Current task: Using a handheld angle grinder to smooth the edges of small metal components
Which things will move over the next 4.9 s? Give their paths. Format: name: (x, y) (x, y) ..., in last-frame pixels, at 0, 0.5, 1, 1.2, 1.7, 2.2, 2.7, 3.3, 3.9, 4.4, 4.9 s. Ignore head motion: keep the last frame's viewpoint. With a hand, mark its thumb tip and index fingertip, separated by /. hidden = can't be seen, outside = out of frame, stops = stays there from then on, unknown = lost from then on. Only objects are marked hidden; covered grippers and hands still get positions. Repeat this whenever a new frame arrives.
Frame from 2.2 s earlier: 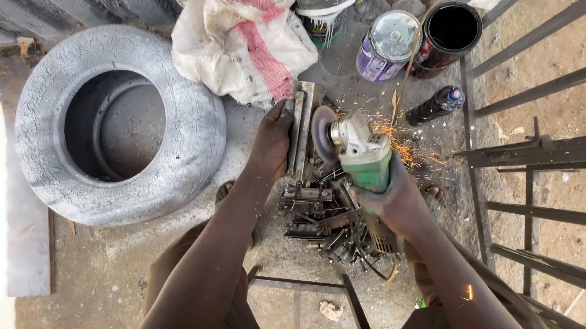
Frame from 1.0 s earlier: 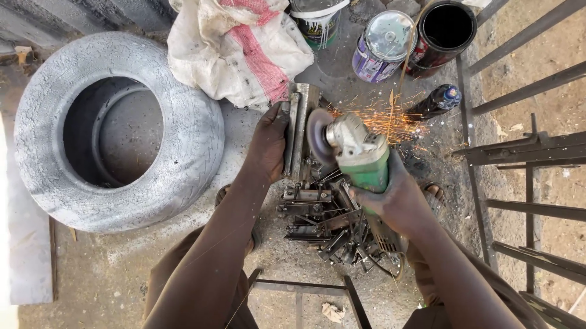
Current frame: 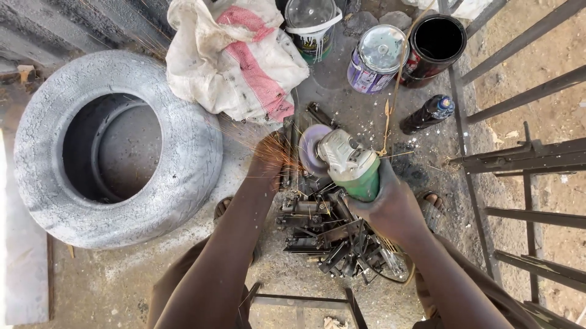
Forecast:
green angle grinder: (355, 172) (354, 171) (349, 167) (348, 164) (350, 161) (353, 161) (355, 161) (363, 158) (356, 156) (358, 155) (369, 165)
steel sliding bolt latch: (289, 155) (291, 155) (289, 153) (288, 150) (287, 142) (288, 140) (287, 141) (282, 122) (289, 128) (290, 133) (284, 121)
left hand: (281, 130)/(299, 132) (295, 132)/(309, 134) (284, 130)/(289, 133) (282, 130)/(288, 132) (285, 120)/(292, 121) (275, 129)/(284, 129) (282, 115)/(292, 117) (261, 103)/(274, 102) (272, 107)/(284, 105) (271, 118)/(282, 113) (259, 93)/(272, 97)
right hand: (344, 202)/(365, 175) (341, 203)/(362, 172) (337, 198)/(356, 164) (339, 195)/(354, 164) (342, 193)/(357, 157) (339, 192)/(360, 160) (342, 190)/(367, 163) (343, 185)/(375, 164) (343, 184)/(366, 156) (347, 182)/(375, 157) (352, 195)/(366, 168)

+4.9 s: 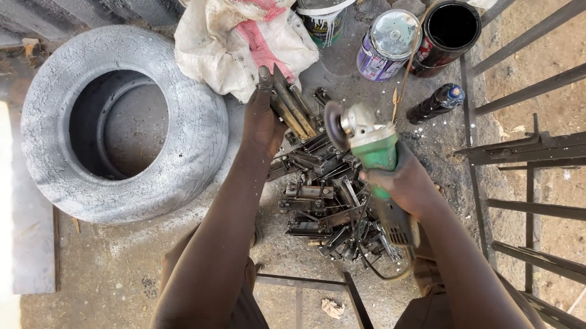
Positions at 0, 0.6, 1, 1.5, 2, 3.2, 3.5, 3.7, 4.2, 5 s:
green angle grinder: (375, 151) (367, 160) (379, 150) (375, 145) (393, 138) (380, 147) (367, 147) (362, 151) (404, 126) (389, 130)
steel sliding bolt latch: (292, 106) (299, 106) (301, 107) (288, 100) (293, 104) (287, 102) (283, 109) (285, 111) (294, 126) (331, 135)
left hand: (269, 76)/(281, 81) (277, 84)/(284, 85) (272, 80)/(288, 84) (249, 78)/(268, 81) (256, 73)/(285, 77) (271, 88)/(273, 87) (263, 99)/(266, 101) (272, 96)/(274, 99) (292, 130)/(290, 130) (326, 145)/(321, 139)
right hand: (357, 180)/(372, 155) (361, 189)/(362, 164) (361, 179)/(382, 153) (358, 170)/(386, 150) (367, 162)/(393, 142) (363, 182)/(384, 147) (364, 175)/(387, 149) (361, 174)/(382, 146) (387, 158)/(416, 135) (380, 158)/(406, 138)

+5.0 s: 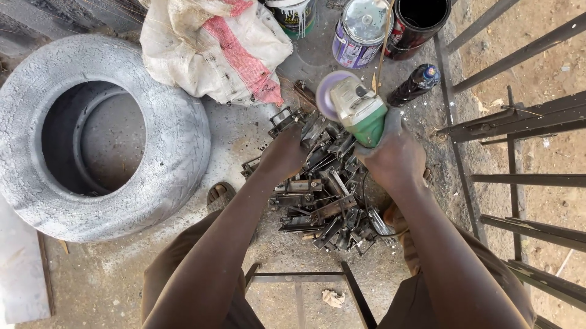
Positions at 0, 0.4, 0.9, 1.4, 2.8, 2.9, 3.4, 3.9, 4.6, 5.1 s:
green angle grinder: (364, 117) (373, 118) (380, 116) (382, 114) (363, 123) (365, 122) (367, 119) (370, 119) (368, 109) (380, 106)
steel sliding bolt latch: (310, 128) (313, 121) (311, 118) (299, 96) (273, 155) (284, 161) (292, 155) hidden hidden hidden
steel sliding bolt latch: hidden hidden hidden hidden hidden hidden (315, 173) (310, 149) (292, 131) (298, 133)
left hand: (306, 139)/(301, 133) (307, 135)/(301, 133) (299, 133)/(296, 133) (296, 122)/(296, 115) (263, 135)/(253, 128) (263, 151)/(264, 155) (307, 181)/(294, 175) (320, 172)/(287, 149) (287, 97)/(287, 113) (304, 105)/(284, 114)
right hand: (359, 146)/(382, 123) (363, 149)/(392, 121) (375, 148)/(399, 123) (366, 143)/(396, 124) (350, 152)/(376, 131) (350, 149)/(379, 127) (350, 149)/(377, 123) (349, 145)/(373, 120) (349, 141)/(378, 119) (362, 134)/(389, 114)

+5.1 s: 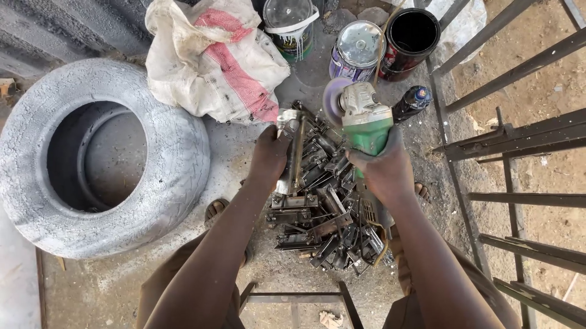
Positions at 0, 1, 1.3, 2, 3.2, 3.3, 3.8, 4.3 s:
green angle grinder: (367, 126) (341, 141) (344, 140) (346, 146) (363, 133) (364, 132) (343, 153) (330, 178)
steel sliding bolt latch: (290, 152) (283, 146) (285, 147) (283, 147) (293, 161) (296, 165) (282, 143) (253, 126)
left hand: (294, 125)/(277, 134) (275, 125)/(288, 135) (276, 124)/(291, 134) (275, 121)/(291, 131) (290, 121)/(299, 138) (295, 128)/(302, 141) (268, 115)/(282, 123) (232, 101)/(248, 100)
right hand: (350, 153)/(376, 134) (333, 171)/(356, 148) (333, 170)/(357, 148) (335, 178)/(358, 154) (347, 163)/(377, 142) (349, 161)/(378, 140) (333, 181)/(358, 154) (328, 211)/(340, 174)

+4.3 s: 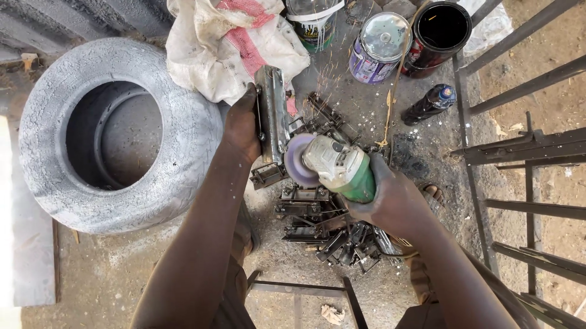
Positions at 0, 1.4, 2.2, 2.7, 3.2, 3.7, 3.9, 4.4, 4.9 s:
green angle grinder: (348, 174) (350, 160) (351, 160) (355, 159) (370, 140) (365, 147) (361, 150) (354, 164) (353, 175)
steel sliding bolt latch: (272, 115) (288, 138) (290, 142) (287, 136) (308, 134) (310, 137) (310, 133) (296, 121) (278, 114)
left hand: (253, 88)/(268, 88) (283, 102)/(296, 112) (281, 107)/(295, 115) (280, 104)/(295, 114) (297, 110)/(304, 117) (291, 90)/(301, 107) (287, 85)/(300, 104) (263, 74)/(285, 95) (272, 100)/(276, 100)
right hand: (343, 207)/(358, 170) (344, 190)/(364, 154) (345, 193)/(363, 149) (345, 187)/(367, 156) (362, 169)/(388, 141) (363, 175)/(386, 145) (364, 179)/(382, 148) (361, 193)/(373, 157) (359, 204)/(371, 169)

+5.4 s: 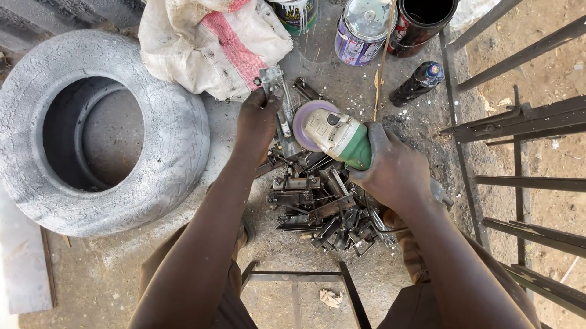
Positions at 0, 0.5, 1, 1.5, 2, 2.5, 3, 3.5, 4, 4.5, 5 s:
green angle grinder: (346, 142) (346, 142) (341, 159) (362, 128) (364, 136) (361, 133) (364, 137) (365, 136) (371, 126) (383, 117) (378, 120)
steel sliding bolt latch: (279, 111) (278, 111) (254, 97) (291, 120) (288, 119) (287, 125) (292, 128) (293, 129) (291, 126) (293, 138) (294, 154)
left hand: (274, 98)/(281, 101) (271, 101)/(277, 108) (241, 82)/(249, 90) (273, 89)/(292, 102) (273, 91)/(291, 100) (280, 83)/(293, 103) (286, 89)/(304, 103) (285, 87)/(303, 103) (281, 85)/(294, 107) (297, 91)/(299, 118) (308, 108)/(305, 132)
right hand: (354, 172)/(369, 138) (355, 170)/(367, 135) (348, 185)/(359, 153) (347, 160)/(374, 128) (355, 176)/(368, 137) (343, 173)/(360, 135) (346, 173)/(360, 138) (348, 182)/(361, 140) (351, 162)/(374, 127) (369, 150)/(403, 122) (369, 150)/(401, 118)

